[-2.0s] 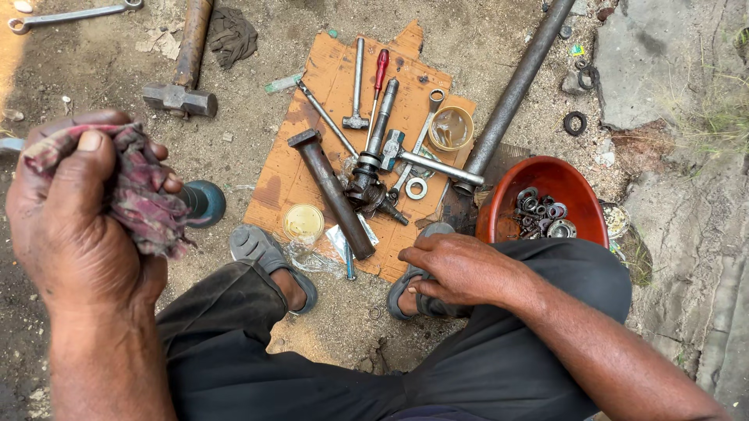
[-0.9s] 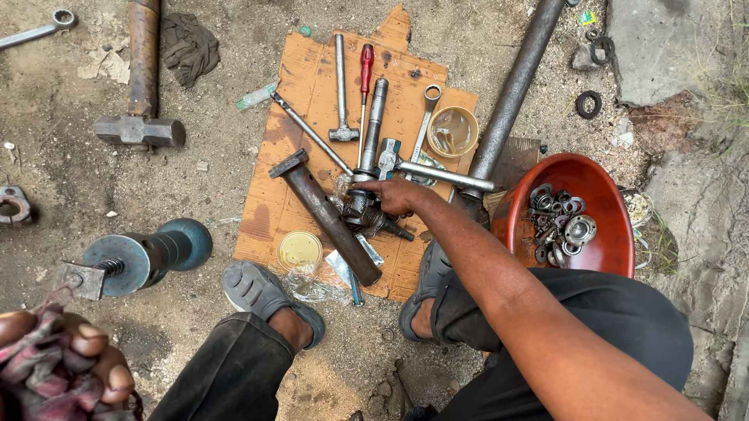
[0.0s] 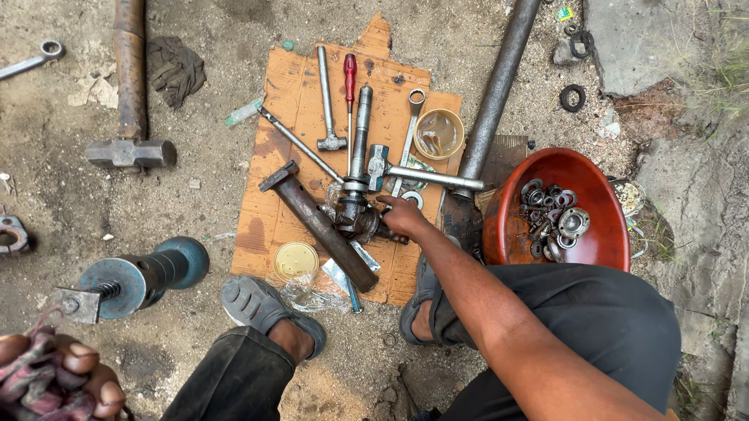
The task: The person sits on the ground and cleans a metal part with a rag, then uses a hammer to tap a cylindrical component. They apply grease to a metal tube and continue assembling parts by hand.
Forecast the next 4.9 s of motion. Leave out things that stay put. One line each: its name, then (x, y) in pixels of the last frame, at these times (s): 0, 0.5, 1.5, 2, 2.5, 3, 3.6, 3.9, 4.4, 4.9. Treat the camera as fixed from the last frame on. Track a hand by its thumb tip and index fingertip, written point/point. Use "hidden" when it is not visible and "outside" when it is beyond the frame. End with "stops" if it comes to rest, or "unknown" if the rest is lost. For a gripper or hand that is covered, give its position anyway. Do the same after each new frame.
red checked rag: (42, 380) (131, 279) (211, 231) (17, 273) (13, 249) outside outside outside (4, 270) (2, 271)
left hand: (31, 330)/(53, 312) (72, 264)/(91, 225) (196, 203)/(218, 184) outside outside outside outside outside outside outside
right hand: (388, 221)/(379, 195) (382, 166)/(362, 156) (229, 249)/(217, 231) (444, 137)/(454, 110) (459, 135)/(459, 101) (459, 140)/(459, 107) (451, 143)/(452, 111) (449, 147)/(449, 114) (442, 155)/(444, 121) (442, 151)/(441, 119)

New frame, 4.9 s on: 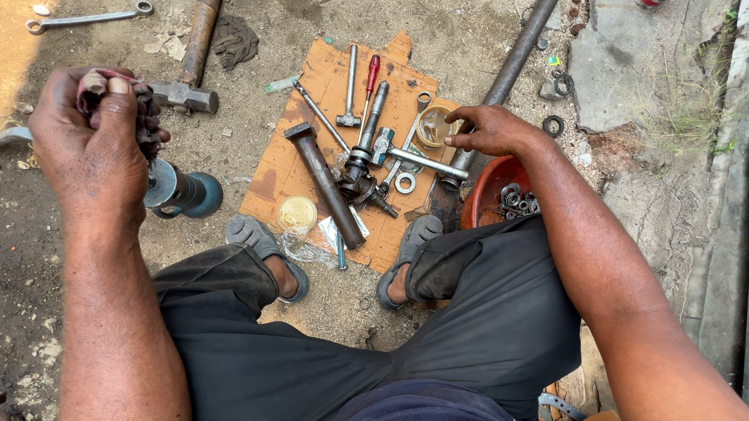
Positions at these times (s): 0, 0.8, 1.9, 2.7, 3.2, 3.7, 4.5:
red checked rag: (129, 108) (132, 107) (133, 106) (138, 105) (141, 104) (141, 105) (156, 110)
left hand: (119, 77)/(123, 80) (124, 79)/(126, 78) (122, 83)/(125, 75) (129, 84)/(131, 83) (131, 83)/(136, 82) (132, 85)/(136, 80) (158, 82)/(159, 84)

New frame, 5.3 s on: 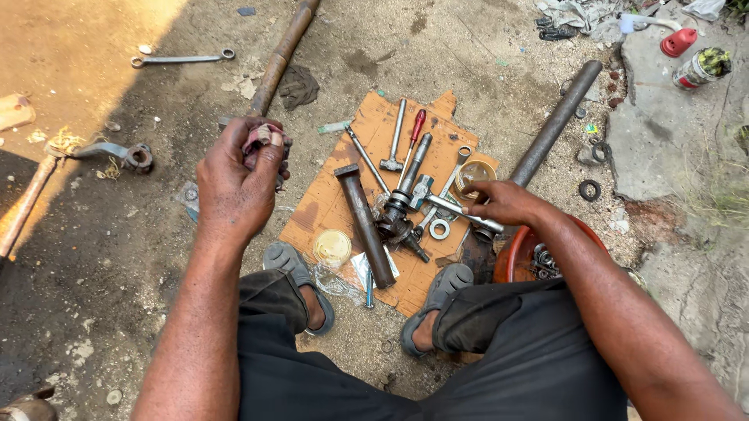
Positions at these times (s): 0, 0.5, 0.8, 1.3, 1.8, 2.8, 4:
red checked rag: (267, 147) (266, 157) (268, 172) (253, 200) (231, 227) (260, 169) (287, 128)
steel steering spindle: (400, 196) (400, 196) (400, 196) (400, 196) (400, 207) (397, 206) (375, 213)
large steel thrust washer: (400, 196) (400, 196) (400, 196) (400, 196) (398, 209) (388, 210) (373, 223)
left hand: (276, 140)/(275, 131) (281, 148)/(281, 140) (286, 163)/(286, 151) (269, 191)/(260, 169) (221, 214)/(231, 195) (275, 156)/(277, 137) (303, 124)/(291, 142)
right hand: (466, 211)/(465, 193) (410, 237)/(414, 233) (400, 243)/(404, 245) (422, 179)/(433, 174) (410, 176)/(435, 156) (411, 181)/(425, 183) (366, 186)/(371, 169)

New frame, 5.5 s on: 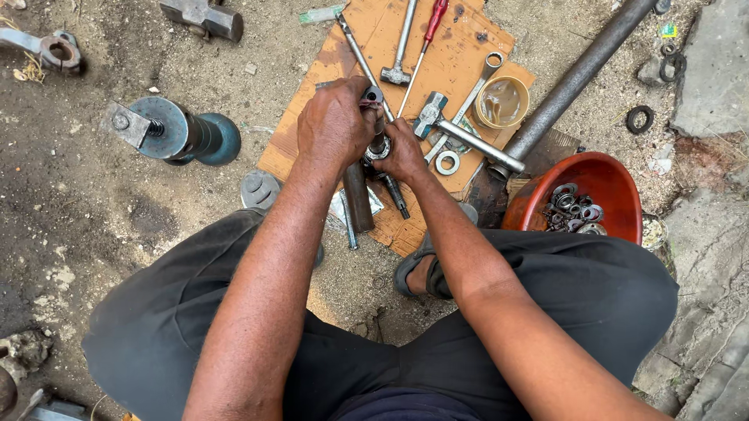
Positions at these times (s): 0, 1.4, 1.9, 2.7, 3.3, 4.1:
red checked rag: (366, 105) (374, 103) (376, 101) (363, 99) (354, 116) (364, 107)
steel steering spindle: (376, 140) (376, 161) (376, 162) (376, 148) stops
large steel thrust washer: (377, 147) (387, 137) (387, 133) (384, 103) (373, 84) (402, 202)
left hand: (378, 110)/(367, 90) (376, 110)/(371, 89) (378, 106)/(369, 86) (383, 100)/(370, 83) (375, 89)/(365, 101) (381, 110)/(367, 84)
right hand: (372, 166)/(378, 132) (381, 153)/(382, 126) (391, 129)/(384, 116) (390, 92)/(381, 81) (389, 68)/(382, 49) (369, 172)/(376, 133)

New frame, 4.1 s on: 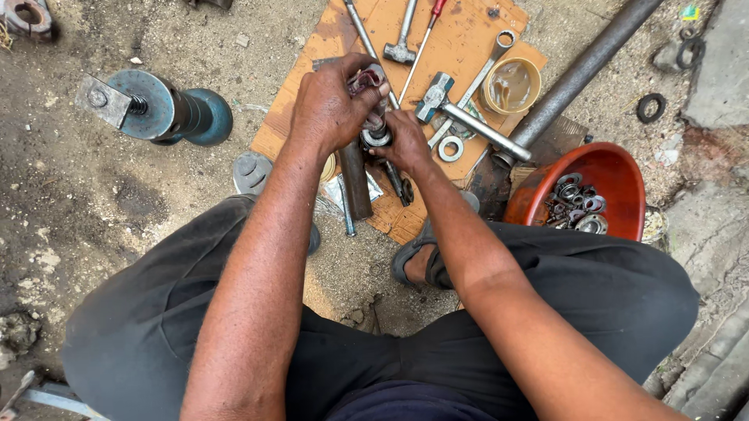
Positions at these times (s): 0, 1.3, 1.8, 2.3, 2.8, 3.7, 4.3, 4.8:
red checked rag: (367, 87) (364, 95) (364, 98) (367, 99) (374, 98) (384, 100) stops
left hand: (386, 90)/(371, 60) (386, 99)/(373, 65) (389, 100)/(376, 69) (391, 99)/(377, 66) (397, 100)/(384, 66) (403, 104)/(392, 71) (402, 101)/(392, 65) (404, 97)/(394, 61)
right hand: (369, 155)/(377, 113) (351, 147)/(375, 105) (365, 157)/(366, 121) (360, 153)/(361, 113) (357, 152)/(360, 110) (352, 130)/(374, 106) (368, 156)/(369, 115) (380, 158)/(377, 112)

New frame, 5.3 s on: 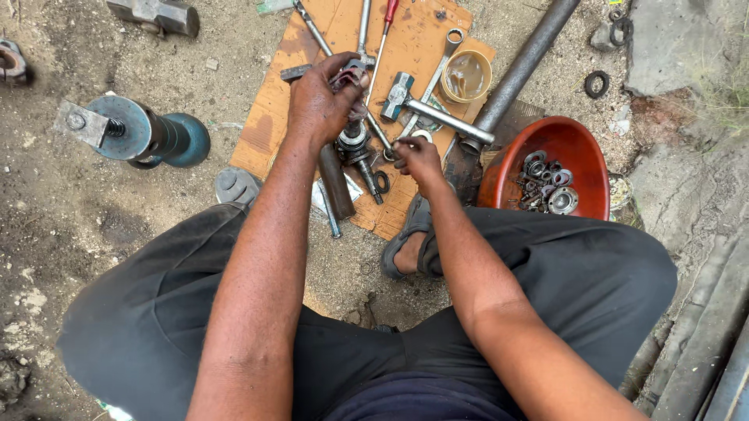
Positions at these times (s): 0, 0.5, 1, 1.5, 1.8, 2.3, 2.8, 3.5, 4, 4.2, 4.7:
red checked rag: (350, 82) (347, 90) (347, 81) (346, 111) (344, 120) (346, 117) (346, 115) (345, 111) stops
large steel thrust washer: (380, 182) (380, 182) (392, 131) (374, 63) (365, 71) (352, 83) (344, 89) (345, 95) (345, 100) (346, 100) (348, 108)
left hand: (367, 81)/(355, 53) (365, 90)/(353, 63) (363, 85)/(352, 60) (334, 93)/(346, 50) (344, 102)/(349, 62) (338, 101)/(341, 54) (341, 92)/(344, 56) (371, 112)/(343, 67) (362, 118)/(337, 68) (367, 120)/(340, 72) (370, 124)/(337, 78)
right hand: (395, 143)/(399, 141) (367, 197)/(379, 177) (402, 125)/(404, 115) (398, 60)/(403, 46) (391, 68)/(394, 56) (374, 75)/(381, 51) (352, 78)/(354, 60) (356, 77)/(358, 57) (355, 77)/(358, 56) (355, 77)/(356, 57) (352, 79)/(353, 61)

